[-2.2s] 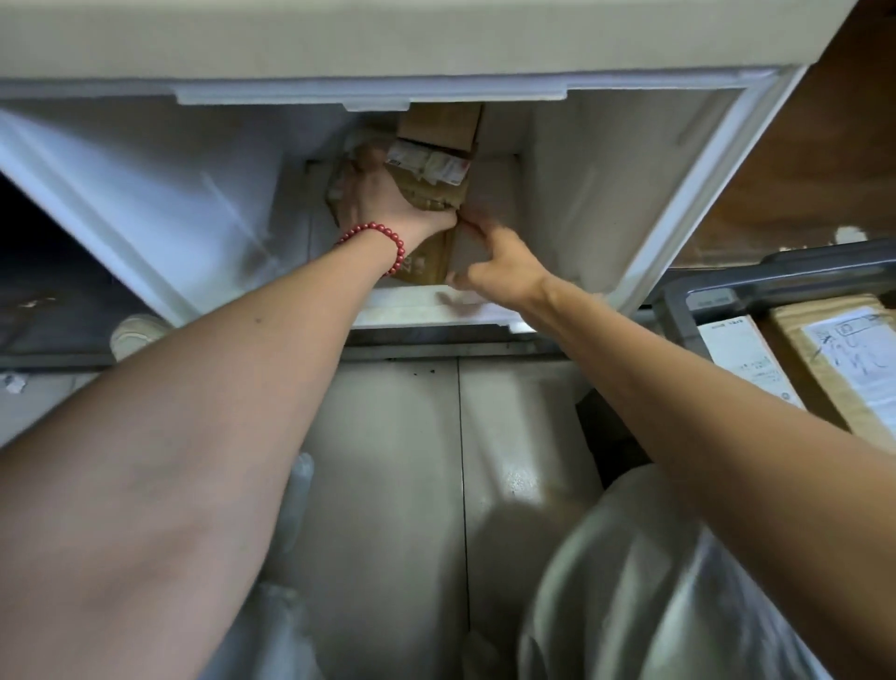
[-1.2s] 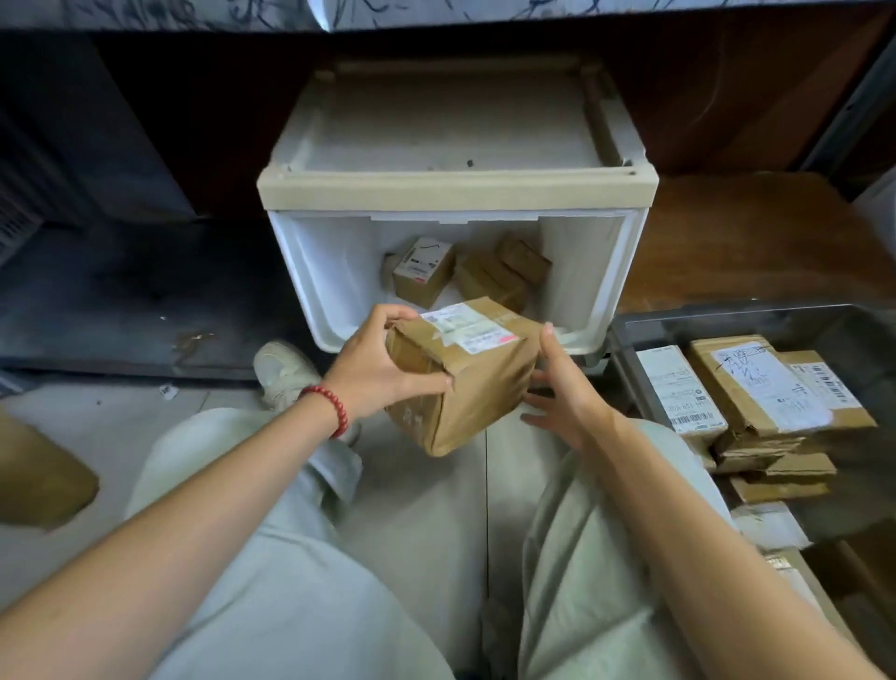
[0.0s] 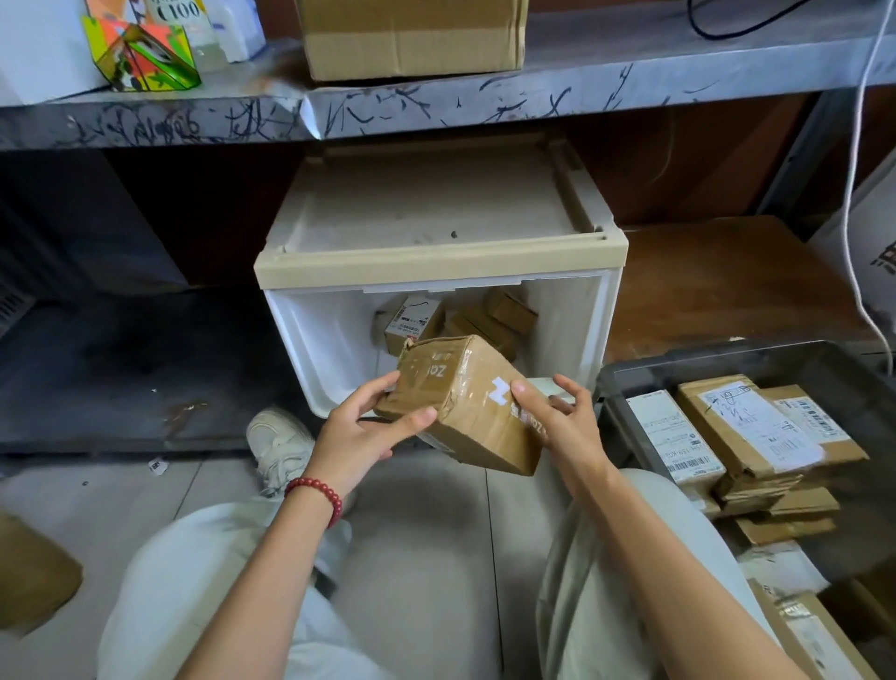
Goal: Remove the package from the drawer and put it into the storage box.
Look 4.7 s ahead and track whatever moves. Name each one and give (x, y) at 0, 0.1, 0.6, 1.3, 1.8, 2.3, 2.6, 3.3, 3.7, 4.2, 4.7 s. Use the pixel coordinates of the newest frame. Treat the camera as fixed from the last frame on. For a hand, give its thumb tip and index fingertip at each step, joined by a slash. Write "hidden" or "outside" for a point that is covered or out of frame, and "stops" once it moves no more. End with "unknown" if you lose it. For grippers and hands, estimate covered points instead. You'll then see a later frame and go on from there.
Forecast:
large creased cardboard box: (466, 402) (464, 396) (448, 395) (471, 379) (730, 377) outside outside outside outside (866, 674) (866, 674)
left hand: (431, 415)/(405, 370) (435, 429)/(405, 368) (376, 378)/(376, 392) (418, 386)/(397, 367) (646, 383)/(612, 341) outside outside/(853, 494) (851, 635)/(825, 568) (863, 669)/(835, 604) (791, 530)/(762, 480) (501, 410)/(483, 382)
right hand: (517, 386)/(548, 372) (520, 383)/(549, 374) (521, 371)/(514, 372) (545, 355)/(506, 359) (788, 380)/(747, 364) outside outside outside outside (836, 567)/(849, 554) (580, 432)/(593, 412)

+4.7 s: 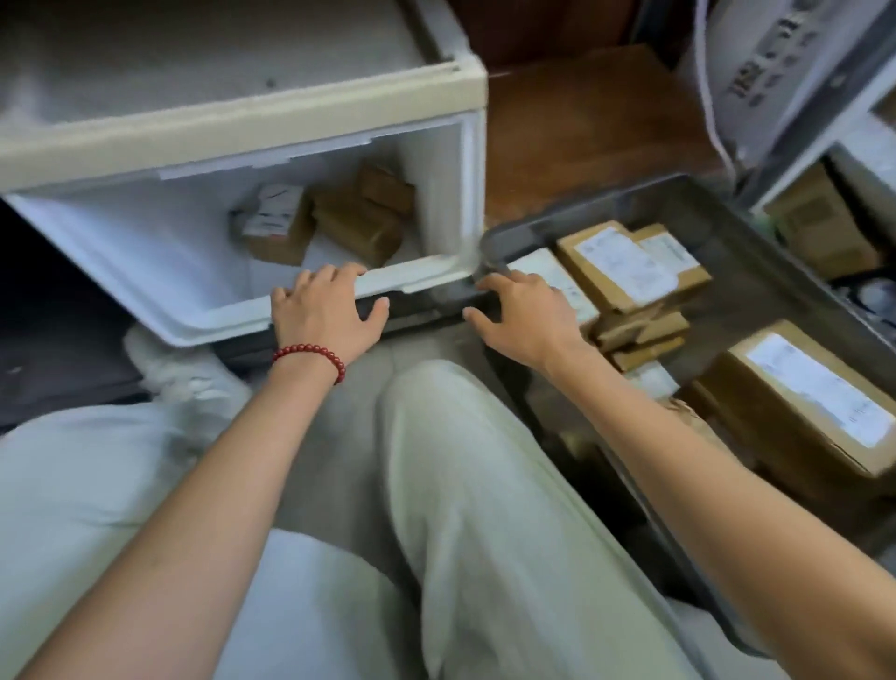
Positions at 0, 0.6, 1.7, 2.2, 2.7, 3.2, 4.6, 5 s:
small box with check-marked label: (277, 223) (277, 223) (297, 223) (268, 233) (315, 307) (327, 300) (347, 296) (461, 248)
left hand: (382, 298)/(360, 271) (312, 278)/(285, 255) (315, 229)/(259, 213) (289, 244)/(220, 234) (310, 364)/(262, 280) (315, 353)/(223, 265) (349, 299)/(280, 267) (443, 284)/(391, 219)
right hand: (466, 306)/(479, 283) (346, 257)/(366, 238) (329, 240)/(344, 222) (299, 234)/(329, 205) (371, 337)/(386, 273) (380, 322)/(380, 282) (411, 255)/(412, 274) (504, 242)/(507, 211)

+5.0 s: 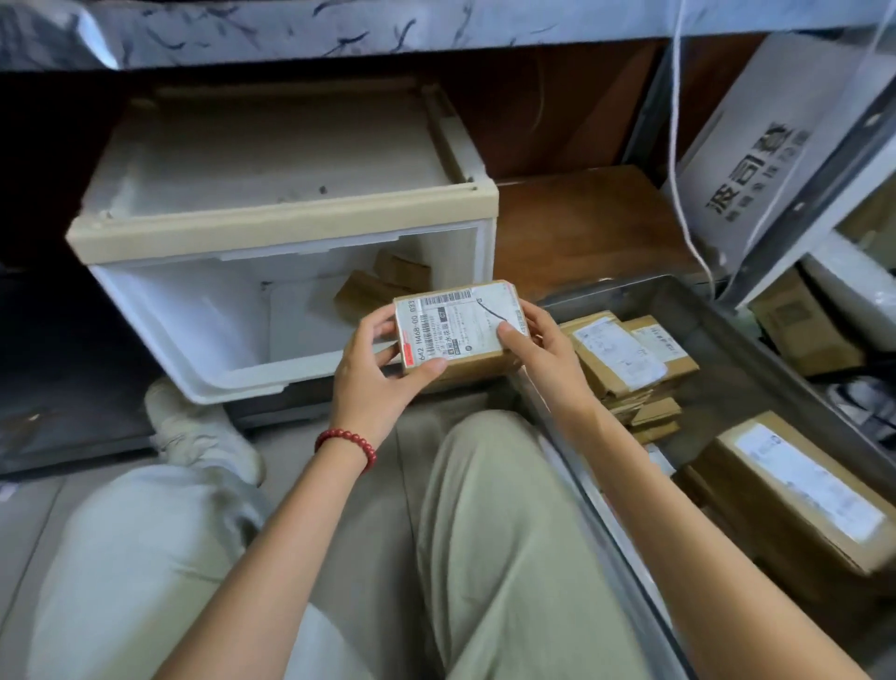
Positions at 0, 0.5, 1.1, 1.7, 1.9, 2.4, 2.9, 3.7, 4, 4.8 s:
small box with check-marked label: (461, 332) (654, 368) (660, 437) (602, 461) (601, 458) (613, 452) stops
small taped brown box: (367, 297) (367, 297) (367, 297) (367, 297) (367, 297) (367, 297) (367, 297) (373, 303) (374, 307) (341, 300)
left hand: (444, 361)/(402, 304) (619, 422)/(588, 333) (629, 441)/(622, 404) (585, 409)/(583, 391) (579, 408)/(575, 383) (489, 377)/(474, 340) (366, 380)/(343, 352) (353, 320)/(330, 301) (365, 316)/(330, 292) (334, 323)/(286, 298)
right hand: (498, 327)/(502, 301) (684, 352)/(685, 335) (672, 403)/(679, 398) (611, 430)/(627, 429) (604, 426)/(624, 411) (571, 386)/(599, 357) (419, 348)/(433, 304) (375, 317)/(388, 295) (364, 314)/(402, 305) (346, 315)/(379, 299)

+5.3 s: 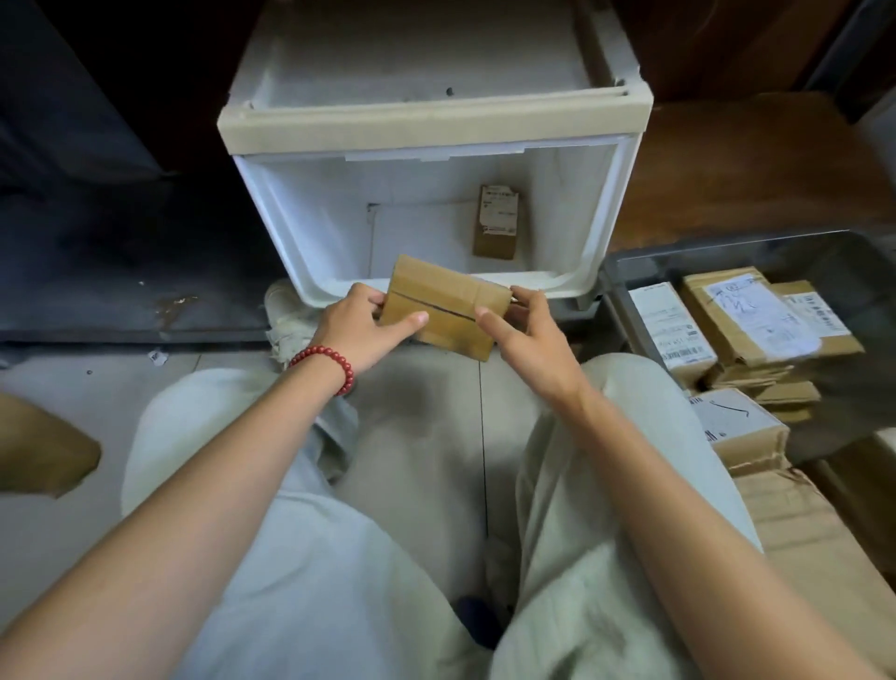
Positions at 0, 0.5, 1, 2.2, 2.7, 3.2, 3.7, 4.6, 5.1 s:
small taped brown box: (445, 307) (444, 283) (458, 296) (479, 272) (719, 274) (881, 348) (878, 364) (824, 405) (837, 408)
left hand: (428, 315)/(395, 304) (425, 265)/(382, 253) (432, 270)/(391, 271) (458, 261)/(414, 248) (712, 322)/(661, 226) (894, 386)/(859, 279) outside/(883, 316) (856, 375)/(834, 312) (655, 289)/(640, 235)
right hand: (476, 308)/(506, 289) (496, 291)/(506, 295) (511, 280)/(500, 271) (533, 257)/(539, 251) (796, 278)/(829, 247) outside outside outside (735, 290)/(752, 263)

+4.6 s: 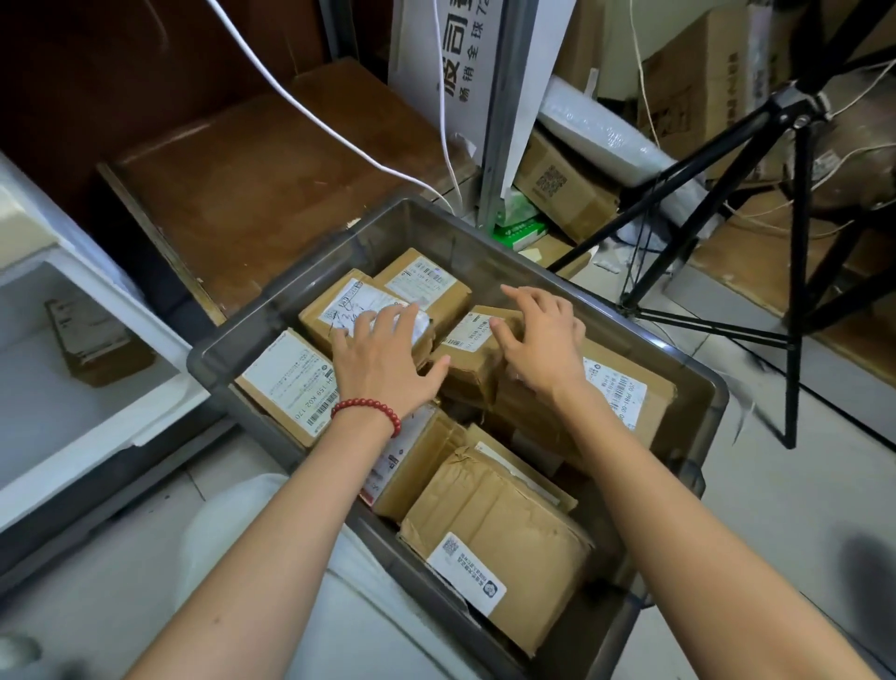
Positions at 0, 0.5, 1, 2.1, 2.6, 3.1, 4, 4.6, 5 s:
narrow box with white shipping label: (98, 336) (98, 336) (98, 336) (48, 364) outside outside outside outside outside
left hand: (447, 348)/(411, 298) (231, 388)/(179, 337) (4, 462)/outside (7, 368)/(13, 387) outside outside outside outside outside
right hand: (496, 314)/(505, 281) (293, 354)/(303, 309) (61, 426)/(71, 378) (65, 400)/(81, 355) outside/(18, 422) outside/(1, 508) (47, 533)/(32, 529) (60, 532)/(25, 512) (47, 510)/(43, 523)

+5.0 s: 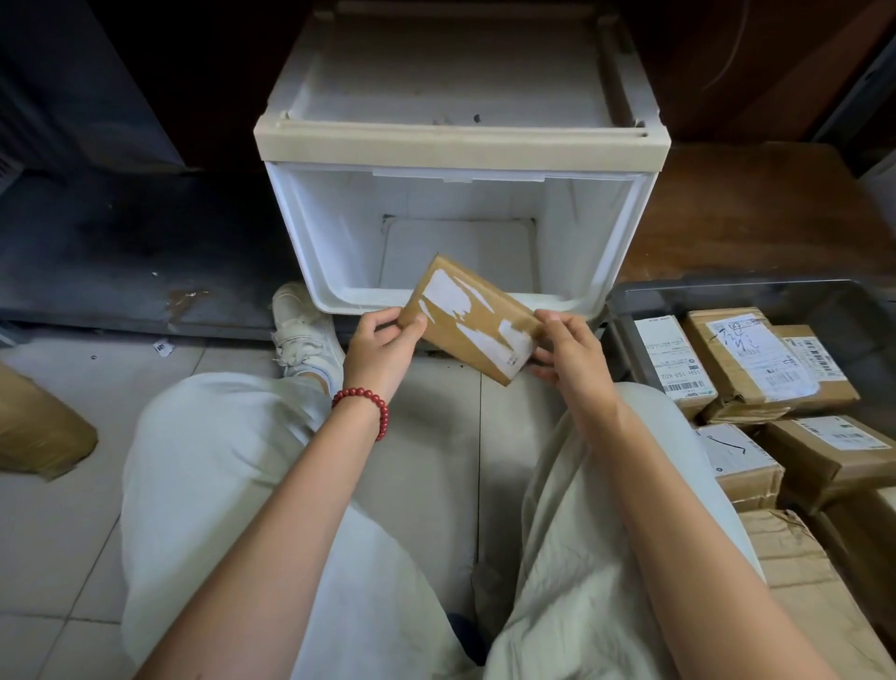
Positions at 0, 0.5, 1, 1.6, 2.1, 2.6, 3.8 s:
narrow box with white shipping label: (472, 318) (466, 319) (509, 293) (875, 417) outside outside outside
left hand: (422, 313)/(406, 310) (425, 282)/(401, 307) (434, 270)/(450, 263) (817, 371)/(797, 327) outside outside (845, 449)/(852, 371)
right hand: (544, 313)/(533, 318) (526, 313)/(525, 320) (571, 295)/(583, 290) outside outside outside outside

